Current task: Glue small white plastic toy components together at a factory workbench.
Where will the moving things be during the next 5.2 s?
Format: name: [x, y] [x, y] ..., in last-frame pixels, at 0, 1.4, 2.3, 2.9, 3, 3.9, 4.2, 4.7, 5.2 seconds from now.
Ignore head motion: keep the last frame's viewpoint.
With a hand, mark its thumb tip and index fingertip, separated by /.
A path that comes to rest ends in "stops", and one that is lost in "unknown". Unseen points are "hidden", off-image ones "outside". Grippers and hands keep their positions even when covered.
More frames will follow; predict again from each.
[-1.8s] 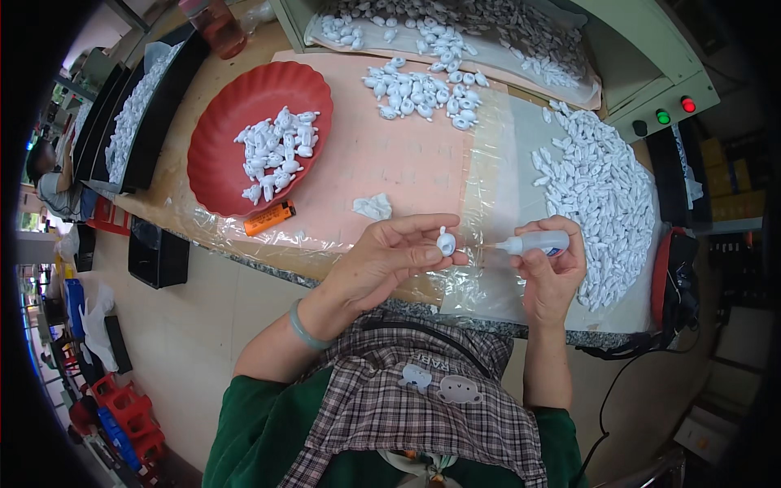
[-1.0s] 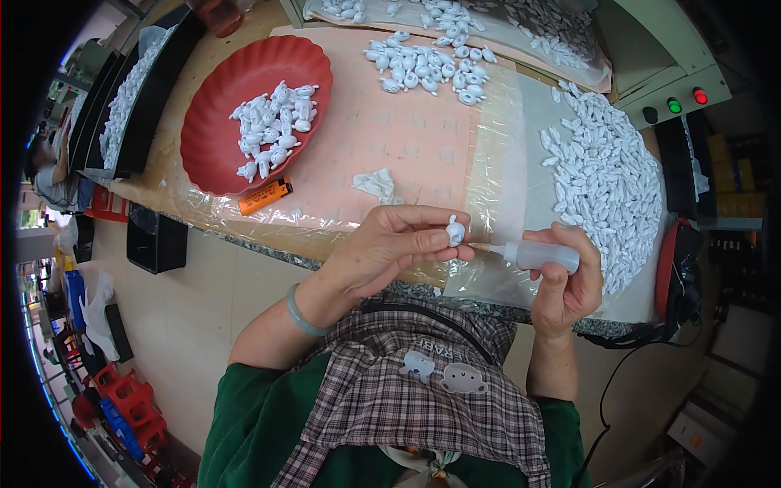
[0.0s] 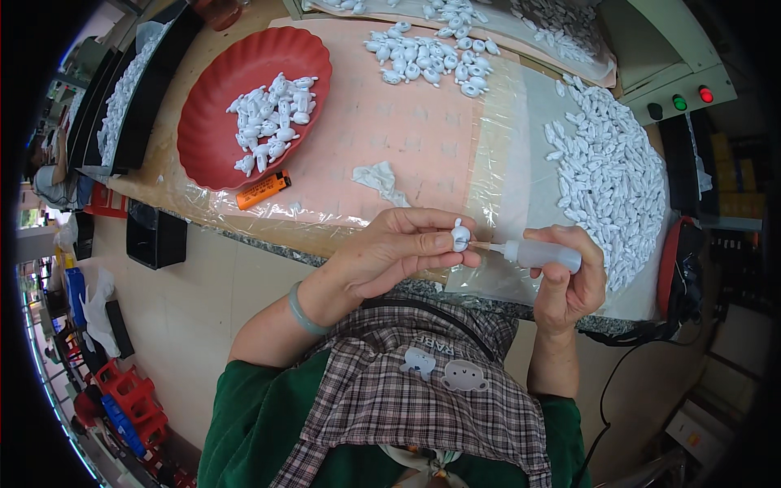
small translucent glue bottle: [542, 254] [528, 266] [546, 177] hidden hidden [512, 248] [508, 255] [507, 264] [501, 280]
white plastic toy body: [460, 237] [450, 226] [444, 221] [446, 227] [446, 227] [458, 234] [457, 236] [452, 243] [450, 252]
small white plastic toy limb: hidden hidden hidden hidden hidden [472, 240] [468, 241] [466, 246] [462, 256]
left hand: [445, 233]/[468, 221] [441, 230]/[453, 214] [438, 221]/[448, 208] [439, 231]/[453, 221] [440, 231]/[454, 220] [453, 242]/[464, 222] [453, 248]/[462, 223] [447, 254]/[458, 227] [445, 262]/[455, 239]
right hand: [549, 268]/[558, 224] [517, 288]/[547, 244] [523, 186]/[539, 161] [535, 39]/[545, 32] [535, 40]/[545, 34] [480, 238]/[480, 230] [473, 241]/[474, 235] [469, 249]/[473, 237] [462, 260]/[471, 248]

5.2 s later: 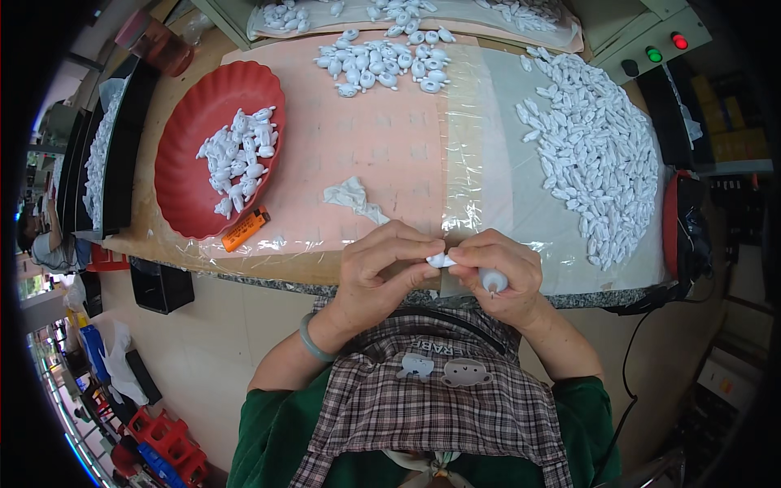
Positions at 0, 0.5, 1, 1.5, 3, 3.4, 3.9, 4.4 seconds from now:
small translucent glue bottle: [493, 279] [493, 279] [494, 273] [497, 262] [490, 288] stops
left hand: [433, 270]/[439, 245] [434, 269]/[437, 245] [433, 266]/[438, 240] [426, 259]/[433, 233] [430, 274]/[442, 258] stops
right hand: [450, 266]/[455, 253] [451, 266]/[454, 254] [450, 263]/[456, 250] [453, 261]/[460, 235] [445, 279]/[457, 257] [445, 284]/[453, 261] [444, 290]/[453, 260] [446, 277]/[455, 261]

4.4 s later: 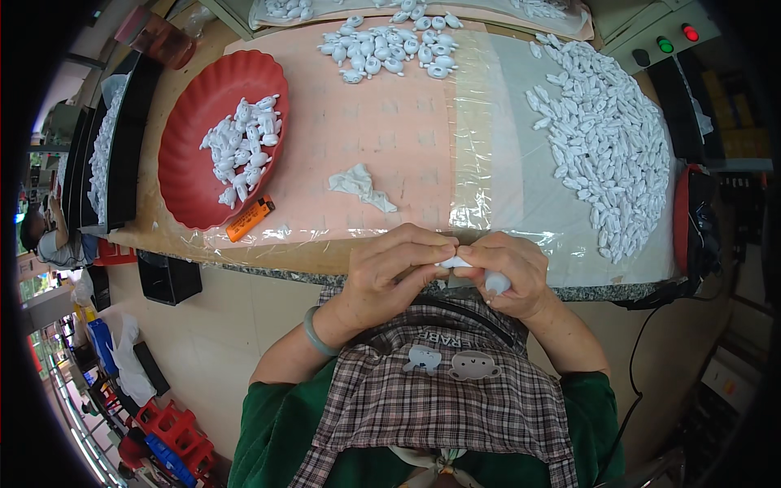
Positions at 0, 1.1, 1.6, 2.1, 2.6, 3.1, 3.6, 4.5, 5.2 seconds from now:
small translucent glue bottle: [497, 282] [503, 244] [498, 246] [484, 251] [475, 250] [500, 242] [541, 180] [484, 160] [494, 174]
white plastic toy body: [447, 262] [398, 211] [252, 151] hidden hidden hidden hidden hidden hidden
small white plastic toy limb: [461, 261] [410, 201] [268, 142] hidden hidden hidden hidden hidden hidden
small white plastic toy limb: hidden hidden hidden hidden hidden [479, 12] [489, 119] stops
left hand: [438, 264]/[452, 247] [376, 210]/[396, 187] [258, 167]/[244, 138] [374, 82]/[372, 53] outside [461, 17]/[471, 9] [504, 193]/[523, 169] [503, 178]/[496, 158] [509, 191]/[502, 167]
right hand: [454, 267]/[463, 251] [460, 243]/[468, 213] [460, 241]/[466, 216] [455, 248]/[457, 223] [457, 249]/[455, 222] [469, 234]/[477, 210] [525, 175]/[526, 150] outside outside

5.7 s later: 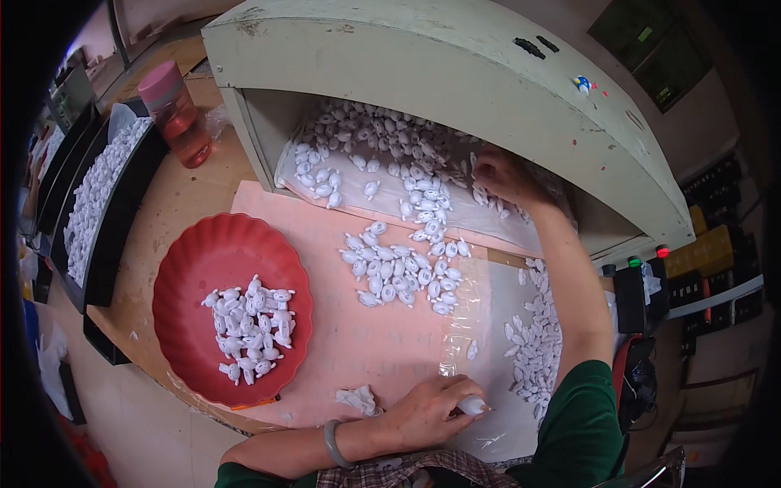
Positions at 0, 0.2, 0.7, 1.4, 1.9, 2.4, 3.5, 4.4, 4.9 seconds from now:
small translucent glue bottle: [471, 405] [473, 407] [471, 406] [469, 407] [470, 408] [471, 409] [472, 414] [474, 417] [480, 443]
handful of white toy limbs: hidden hidden hidden hidden hidden hidden [497, 205] [506, 195] [451, 351]
left hand: [478, 416]/[479, 399] [477, 416]/[479, 401] [478, 416]/[478, 400] [478, 417]/[477, 401] [478, 420]/[478, 402] [478, 422]/[476, 404] [477, 426]/[478, 409] [478, 428]/[481, 412] [464, 443]/[482, 429]
right hand: [478, 171]/[479, 165] [475, 157]/[476, 148] [478, 158]/[479, 154] [482, 181]/[480, 170] [458, 198]/[461, 176] [467, 209]/[466, 176] [483, 212]/[488, 185] [496, 198]/[492, 183] [441, 368]/[437, 349]

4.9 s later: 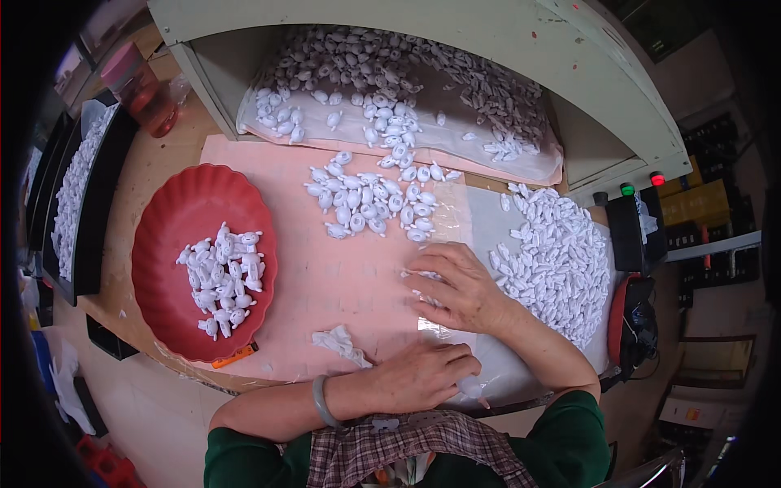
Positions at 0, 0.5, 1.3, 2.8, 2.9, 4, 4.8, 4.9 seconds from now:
small translucent glue bottle: [470, 387] [469, 380] [460, 361] stops
handful of white toy limbs: [427, 283] [444, 290] stops
handful of white toy limbs: hidden hidden hidden [462, 87] [466, 87] [439, 250] stops
left hand: [453, 387]/[470, 371] [453, 384]/[470, 366] [455, 368]/[466, 349] stops
right hand: [421, 303]/[413, 281] [456, 183]/[452, 170] [453, 63]/[462, 41] [455, 86]/[456, 74] [460, 86]/[461, 75] [449, 110]/[449, 99] [445, 79]/[445, 69] [431, 79]/[432, 69]

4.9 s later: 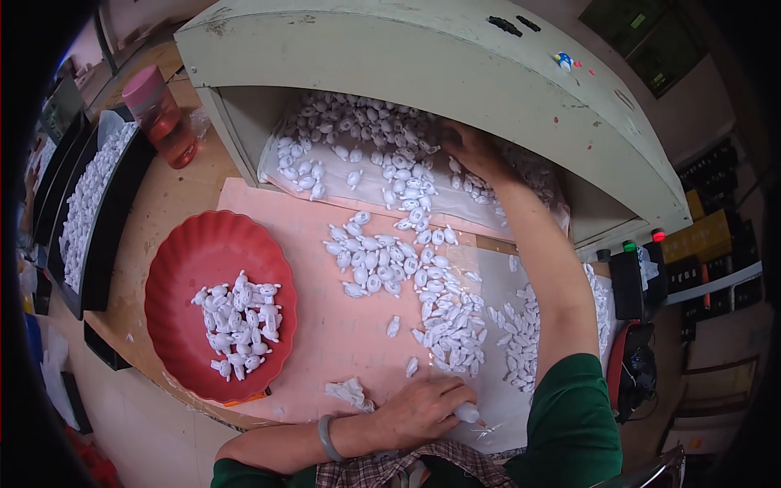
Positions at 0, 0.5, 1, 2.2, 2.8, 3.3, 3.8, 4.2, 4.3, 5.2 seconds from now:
small translucent glue bottle: [467, 412] [467, 412] [466, 415] [468, 415] [469, 412] [470, 409] [457, 393] [457, 396] [460, 397] [454, 401]
handful of white toy limbs: [478, 188] [482, 218] [490, 258] [490, 258] hidden hidden hidden hidden hidden hidden
handful of white toy bodies: [409, 181] [409, 181] [409, 181] [409, 181] [409, 181] [409, 181] [384, 174] [352, 260] [348, 266] [373, 281]
right hand: [449, 136]/[451, 125] [471, 218]/[479, 211] [506, 162]/[512, 149] [467, 173]/[452, 159] [457, 242]/[443, 232] [400, 238]/[394, 226] [376, 179]/[383, 156] [359, 275]/[352, 255] [365, 295]/[352, 275] [576, 351]/[595, 327]

